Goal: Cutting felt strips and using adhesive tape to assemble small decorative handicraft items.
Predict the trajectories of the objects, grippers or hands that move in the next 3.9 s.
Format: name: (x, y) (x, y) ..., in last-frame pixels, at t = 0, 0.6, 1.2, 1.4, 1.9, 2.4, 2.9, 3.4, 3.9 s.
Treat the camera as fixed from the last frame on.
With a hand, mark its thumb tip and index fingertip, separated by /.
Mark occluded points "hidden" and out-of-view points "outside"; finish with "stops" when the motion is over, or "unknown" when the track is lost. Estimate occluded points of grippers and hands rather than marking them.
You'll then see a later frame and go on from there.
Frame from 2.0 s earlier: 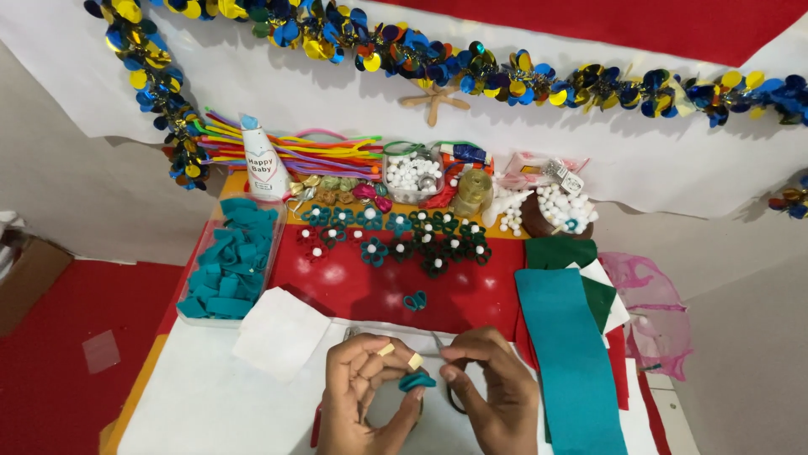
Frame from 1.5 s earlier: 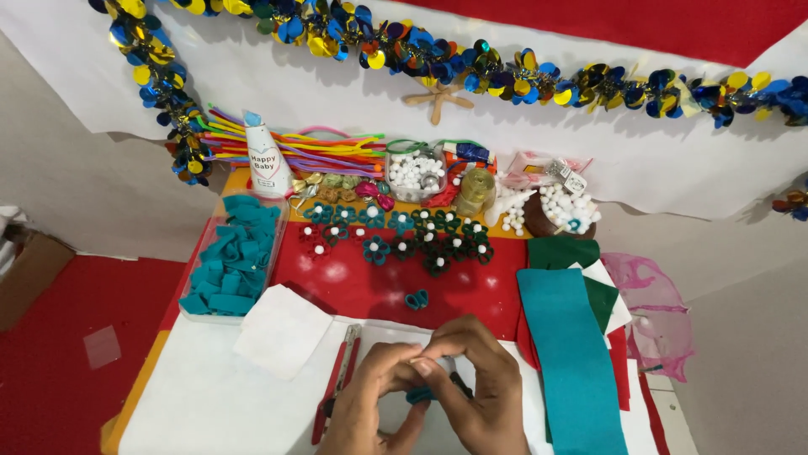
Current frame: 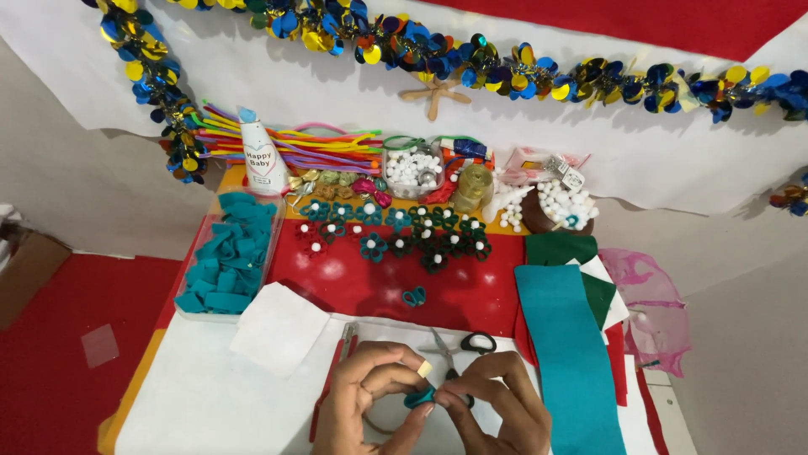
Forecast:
teal felt strip: (419, 398) (418, 402) (436, 370) (443, 359) (442, 298) (452, 278) stops
teal felt strip: hidden hidden hidden hidden hidden hidden hidden (363, 248) (424, 351)
small piece of yellow tape: (424, 369) (430, 380) (413, 350) (405, 364) (381, 360) (359, 303) (342, 258) (328, 222) (402, 308)
left hand: (429, 405)/(399, 352) (426, 405)/(420, 363) (426, 395)/(390, 346) (407, 408)/(364, 366) (373, 392)/(345, 349) (299, 327)/(257, 288) (260, 223)/(236, 179) (342, 249)/(302, 213) (407, 338)/(383, 288)
right hand: (433, 391)/(447, 383) (431, 400)/(435, 390) (448, 372)/(449, 371) (455, 367)/(455, 364) (453, 307)/(455, 302) (454, 321)/(454, 313) (469, 333)/(469, 326) (426, 320)/(436, 292) (443, 340)/(438, 335)

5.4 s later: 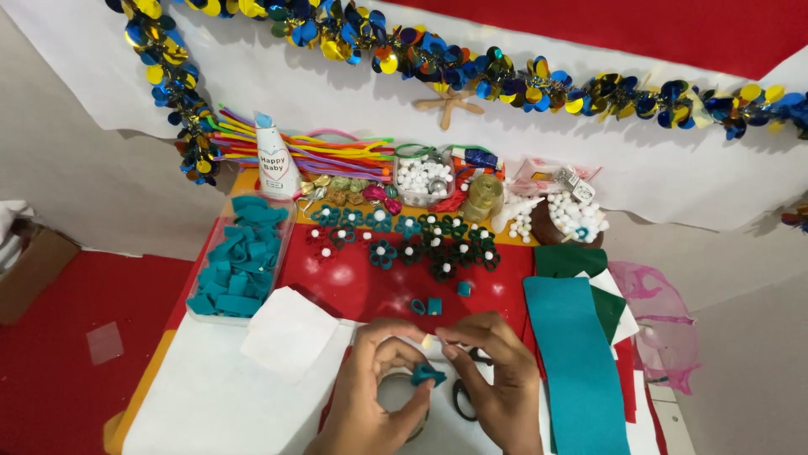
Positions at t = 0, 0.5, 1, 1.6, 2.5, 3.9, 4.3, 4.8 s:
teal felt strip: (427, 375) (421, 368) (417, 370) (421, 376) (441, 356) (431, 320) stops
left hand: (430, 382)/(413, 335) (426, 371)/(406, 336) (423, 376)/(399, 342) (426, 382)/(408, 354) (400, 394)/(382, 373) (242, 238)/(227, 235) (255, 238)/(228, 237) (229, 224)/(235, 221)
right hand: (444, 347)/(437, 330) (450, 360)/(449, 359) (440, 373)/(460, 366) (436, 376)/(442, 364) (459, 362)/(463, 357) (437, 343)/(432, 334) (467, 367)/(478, 349) (468, 372)/(483, 352)

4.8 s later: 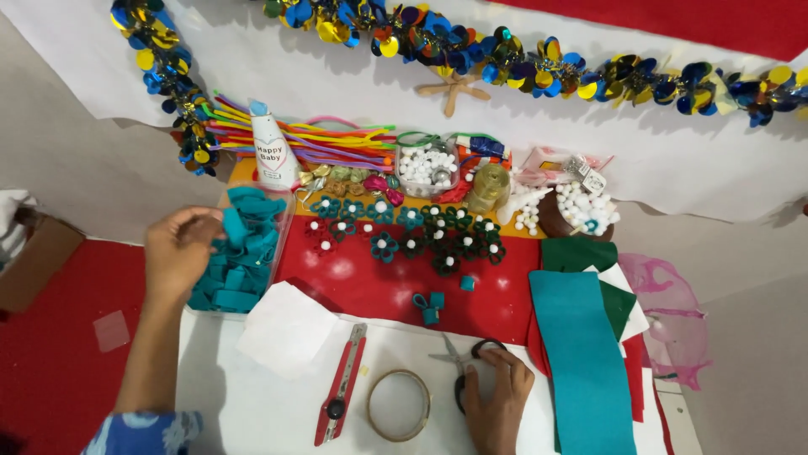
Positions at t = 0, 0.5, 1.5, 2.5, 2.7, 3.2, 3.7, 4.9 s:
teal felt strip: (232, 227) (393, 378) stops
roll of yellow adhesive tape: (399, 404) (399, 404) (381, 405) (385, 405) (382, 405) (380, 411) stops
black-handled scissors: (460, 361) (461, 365) (483, 362) (435, 416) (434, 415) (443, 420) (442, 423) (468, 404)
left hand: (221, 219)/(227, 215) (318, 320)/(298, 271) (384, 417)/(381, 369) (384, 428)/(401, 360) (386, 429)/(399, 362) (385, 434)/(396, 362) (390, 441)/(397, 365) (393, 437)/(400, 369)
right hand: (468, 369)/(484, 349) (467, 377)/(492, 347) (482, 404)/(502, 369) (450, 424)/(444, 434) (451, 422)/(445, 433) (434, 445)/(461, 440) (456, 446)/(465, 443) (420, 411)/(427, 399)

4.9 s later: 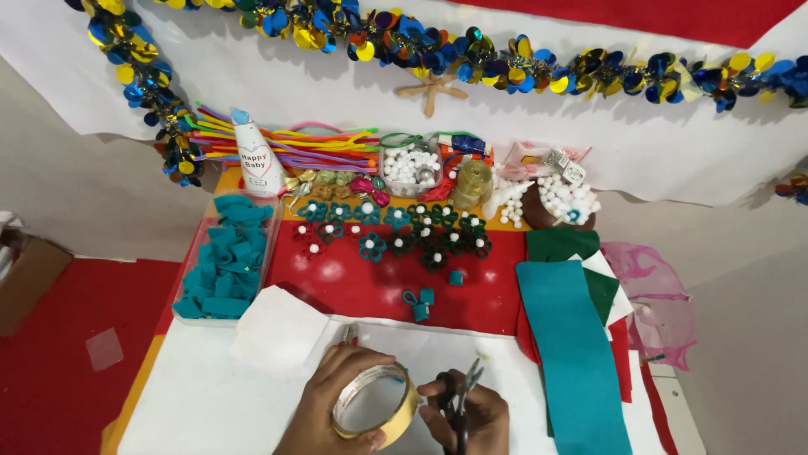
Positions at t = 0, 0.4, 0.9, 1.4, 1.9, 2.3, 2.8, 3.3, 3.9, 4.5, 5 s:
teal felt strip: (383, 368) (383, 368) (383, 368) (383, 368) (383, 368) (378, 364) (418, 346) (411, 345) (413, 317) (427, 336) (413, 317)
black-handled scissors: (462, 393) (445, 399) (489, 349) (464, 370) (451, 358) (439, 347) stops
left hand: (389, 427)/(394, 362) (383, 433)/(391, 372) (383, 437)/(373, 364) (424, 394)/(421, 388) (361, 364)/(372, 339) (351, 372)/(347, 328) (396, 391)/(368, 330) (414, 378)/(372, 318) (419, 348)/(387, 300) (428, 366)/(422, 317) (415, 347)/(418, 334)
right hand: (416, 403)/(423, 392) (416, 401)/(421, 399) (450, 365)/(454, 367) (429, 400)/(427, 397) (444, 394)/(481, 355) (399, 378)/(392, 365) (443, 347)/(441, 327) (426, 370)/(432, 347) (427, 347)/(432, 340) (435, 320)/(435, 325) (428, 354)/(434, 352)

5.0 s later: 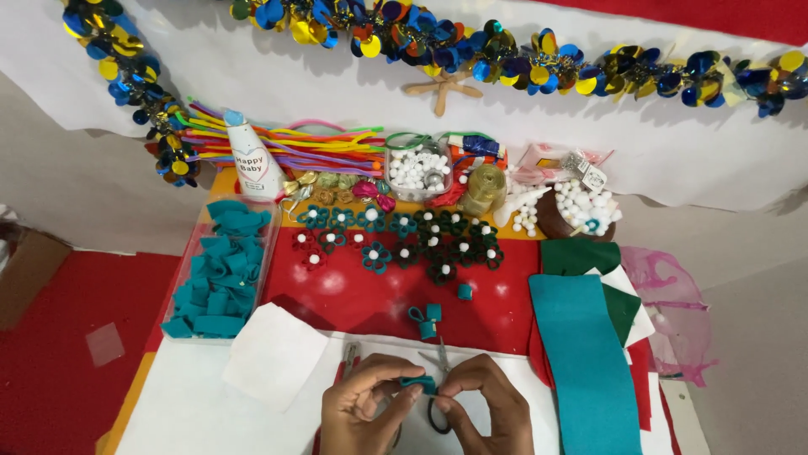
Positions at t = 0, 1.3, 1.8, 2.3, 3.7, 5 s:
teal felt strip: (420, 384) (422, 394) (425, 393) (437, 392) (448, 334) (448, 334)
black-handled scissors: (444, 365) (444, 365) (444, 365) (444, 365) (444, 365) (459, 376)
left hand: (420, 385)/(423, 371) (433, 398)/(434, 384) (433, 398)/(436, 383) (434, 404)/(432, 362) (317, 387)/(322, 356) (280, 345)/(251, 314)
right hand: (434, 393)/(441, 389) (441, 391)/(444, 386) (443, 395)/(449, 381) (452, 394)/(454, 392) (463, 335)/(463, 328) (462, 417)/(487, 385)

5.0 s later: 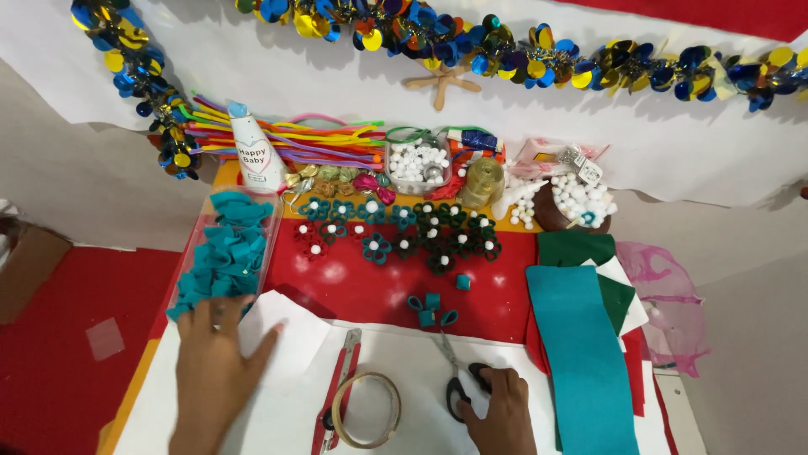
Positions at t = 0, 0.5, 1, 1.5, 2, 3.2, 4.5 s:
roll of yellow adhesive tape: (366, 409) (394, 387) (415, 398) (403, 396) (395, 414) (387, 408) (385, 422)
black-handled scissors: (456, 364) (450, 372) (443, 384) (443, 384) (443, 384) (446, 399) (452, 414)
left hand: (281, 331)/(252, 302) (405, 426)/(401, 343) (434, 442)/(427, 346) (422, 425)/(408, 353) (415, 434)/(401, 380) (406, 425)/(392, 369) (415, 446)/(394, 371)
right hand: (458, 405)/(483, 373) (459, 414)/(472, 375) (456, 397)/(451, 370) (445, 376)/(441, 374) (444, 388)/(441, 385) (462, 434)/(464, 404) (469, 443)/(462, 414)

